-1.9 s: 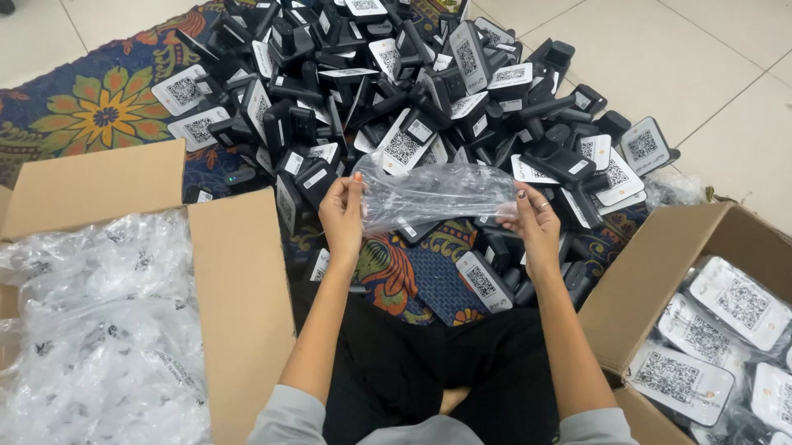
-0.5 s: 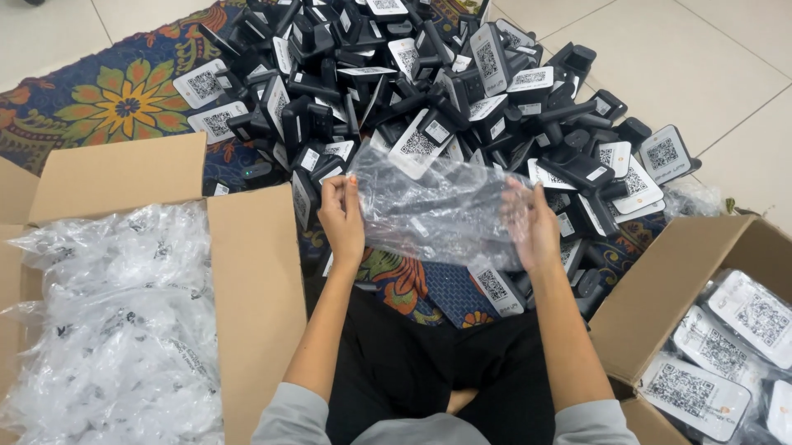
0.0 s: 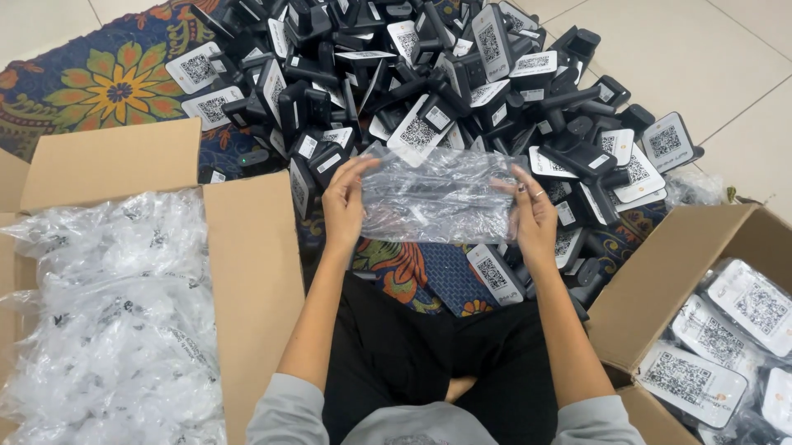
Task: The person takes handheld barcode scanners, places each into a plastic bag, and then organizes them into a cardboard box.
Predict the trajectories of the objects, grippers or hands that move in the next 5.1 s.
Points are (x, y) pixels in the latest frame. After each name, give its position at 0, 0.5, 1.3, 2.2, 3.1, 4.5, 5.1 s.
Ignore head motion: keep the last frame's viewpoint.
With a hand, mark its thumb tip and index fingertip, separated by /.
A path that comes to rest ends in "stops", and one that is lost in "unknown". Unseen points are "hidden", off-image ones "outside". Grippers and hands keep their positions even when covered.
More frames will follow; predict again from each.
clear plastic bag: (436, 198) (446, 207) (430, 226) (427, 211) (409, 210) (394, 205) (457, 202)
black scanner device with white QR code face: hidden (461, 149) (461, 149) (491, 149) (445, 247) (406, 225) (460, 187)
left hand: (358, 178)/(374, 161) (374, 185)/(356, 167) (406, 199)/(412, 192) (416, 208)/(417, 189) (393, 201)/(408, 181) (468, 252)/(489, 231) (451, 275)/(455, 248)
right hand: (520, 187)/(512, 167) (511, 192)/(508, 168) (448, 217)/(444, 207) (515, 161)/(516, 172) (463, 264)/(461, 231) (453, 239)/(449, 226) (478, 211)/(470, 204)

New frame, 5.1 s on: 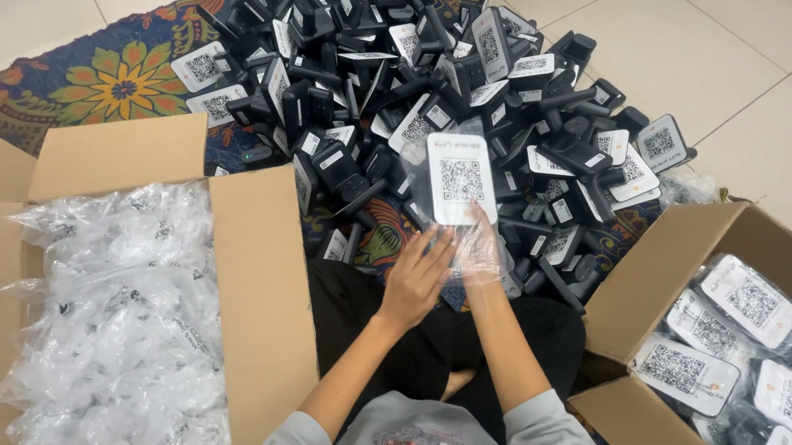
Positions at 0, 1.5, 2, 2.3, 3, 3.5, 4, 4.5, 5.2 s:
clear plastic bag: (455, 198) (438, 212) (445, 188) (438, 201) (409, 198) (528, 205) (657, 275) (736, 311) (749, 253)
black scanner device with white QR code face: (460, 180) (416, 199) (434, 194) (433, 202) (410, 193) (529, 203) (659, 274) (739, 309) (749, 253)
left hand: (450, 270)/(454, 243) (417, 219)/(430, 197) (429, 222)/(442, 211) (437, 222)/(452, 204) (446, 221)/(459, 201) (511, 207)/(504, 161) (631, 251)/(628, 248) (712, 274)/(688, 269) (734, 233)/(732, 212)
right hand: (476, 208)/(468, 201) (449, 215)/(446, 200) (432, 198)/(487, 175) (466, 189)/(457, 177) (467, 189)/(440, 190) (558, 204)/(541, 197) (702, 288)/(693, 277) (779, 324)/(780, 321) (772, 271)/outside

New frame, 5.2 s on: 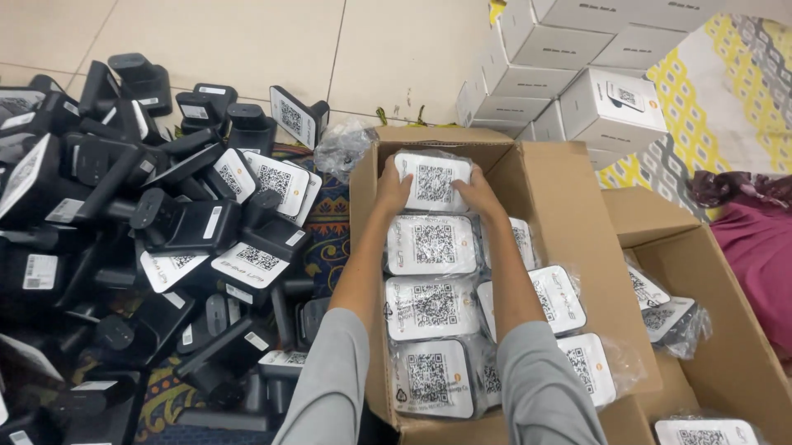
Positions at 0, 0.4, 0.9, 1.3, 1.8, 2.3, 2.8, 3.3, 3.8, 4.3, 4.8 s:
clear plastic bag: (433, 183) (435, 203) (433, 210) (433, 210) (433, 210) hidden hidden hidden hidden hidden hidden
black scanner device with white QR code face: (433, 183) (435, 203) (433, 210) (433, 210) (433, 210) hidden hidden hidden hidden hidden hidden
left hand: (411, 175)/(397, 156) (401, 203)/(394, 175) (410, 190)/(408, 177) (407, 205)/(401, 186) (282, 285)/(268, 259) outside outside outside unknown
right hand: (460, 178)/(471, 161) (469, 200)/(467, 201) (474, 197)/(476, 188) (479, 186)/(474, 174) (296, 302)/(285, 275) outside outside outside outside outside outside

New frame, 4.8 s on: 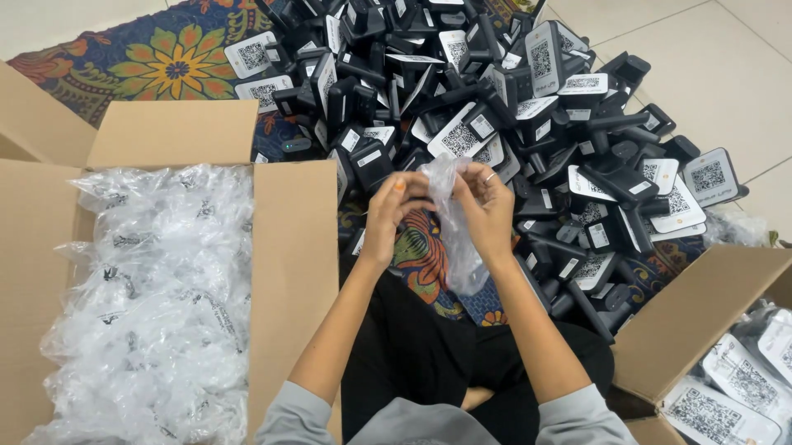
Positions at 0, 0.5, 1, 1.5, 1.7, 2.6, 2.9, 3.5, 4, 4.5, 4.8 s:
clear plastic bag: (455, 216) (452, 175) (481, 212) (471, 217) (447, 178) (447, 207) (450, 203) (470, 206) (471, 198) (465, 207) (445, 216)
left hand: (402, 181)/(424, 178) (394, 166)/(394, 172) (466, 192)/(460, 176) (426, 183)/(438, 183) (395, 167)/(412, 164) (417, 172)/(422, 178) (404, 161)/(417, 169) (378, 158)/(396, 167) (384, 154)/(403, 164) (460, 203)/(458, 190) (478, 220)/(475, 212)
right hand: (455, 178)/(455, 173) (517, 187)/(518, 190) (534, 164)/(519, 166) (518, 179)/(505, 189) (554, 179)/(533, 177) (500, 220)/(503, 203) (526, 198)/(512, 195) (569, 187)/(573, 181) (529, 206)/(529, 204) (480, 223)/(479, 223) (463, 252)/(465, 228)

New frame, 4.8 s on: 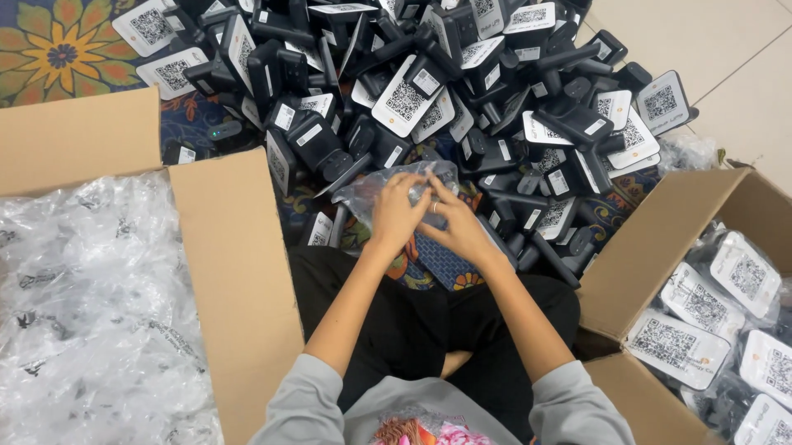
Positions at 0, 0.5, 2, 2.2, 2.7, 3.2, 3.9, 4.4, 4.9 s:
clear plastic bag: (396, 192) (407, 176) (421, 211) (405, 225) (348, 135) (367, 168) (416, 167) (456, 164) (458, 160)
black scanner device with white QR code face: hidden (479, 156) (426, 171) (432, 172) (460, 168) (440, 182) (420, 161) (456, 153) (457, 140)
left hand: (430, 191)/(427, 183) (400, 176)/(402, 159) (383, 168)/(407, 185) (388, 165)/(401, 178) (366, 175)/(378, 145) (375, 179)/(392, 143) (476, 249)/(502, 229) (421, 217)/(412, 194) (434, 255)/(419, 218)
right hand: (420, 228)/(419, 202) (461, 158)/(466, 147) (454, 177)/(438, 169) (498, 167)/(441, 163) (479, 200)/(465, 190) (459, 208)/(451, 196) (454, 206)/(442, 192) (458, 190)/(457, 175) (455, 176)/(450, 162)

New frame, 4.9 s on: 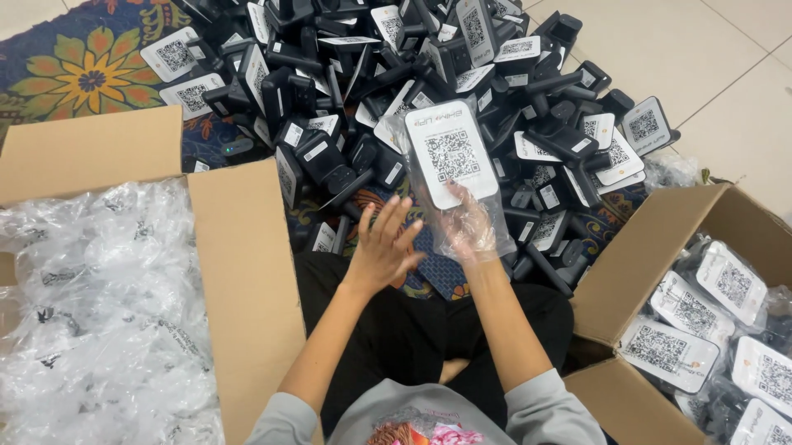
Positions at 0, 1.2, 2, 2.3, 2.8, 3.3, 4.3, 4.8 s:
clear plastic bag: (453, 173) (421, 208) (400, 183) (399, 186) (469, 178) (600, 216) (735, 206) (720, 205)
black scanner device with white QR code face: (452, 155) (419, 214) (395, 181) (402, 181) (470, 175) (601, 214) (738, 203) (722, 204)
left hand: (431, 260)/(418, 224) (414, 198)/(410, 172) (422, 189)/(423, 183) (431, 212)/(437, 201) (445, 168)/(425, 136) (581, 208)/(570, 194) (696, 196)/(701, 178) (709, 206)/(721, 190)
right hand: (451, 187)/(446, 175) (415, 189)/(424, 155) (418, 173)/(426, 165) (436, 173)/(430, 174) (510, 170)/(496, 164) (636, 235)/(632, 228) (760, 227)/(754, 224) (729, 232)/(715, 234)

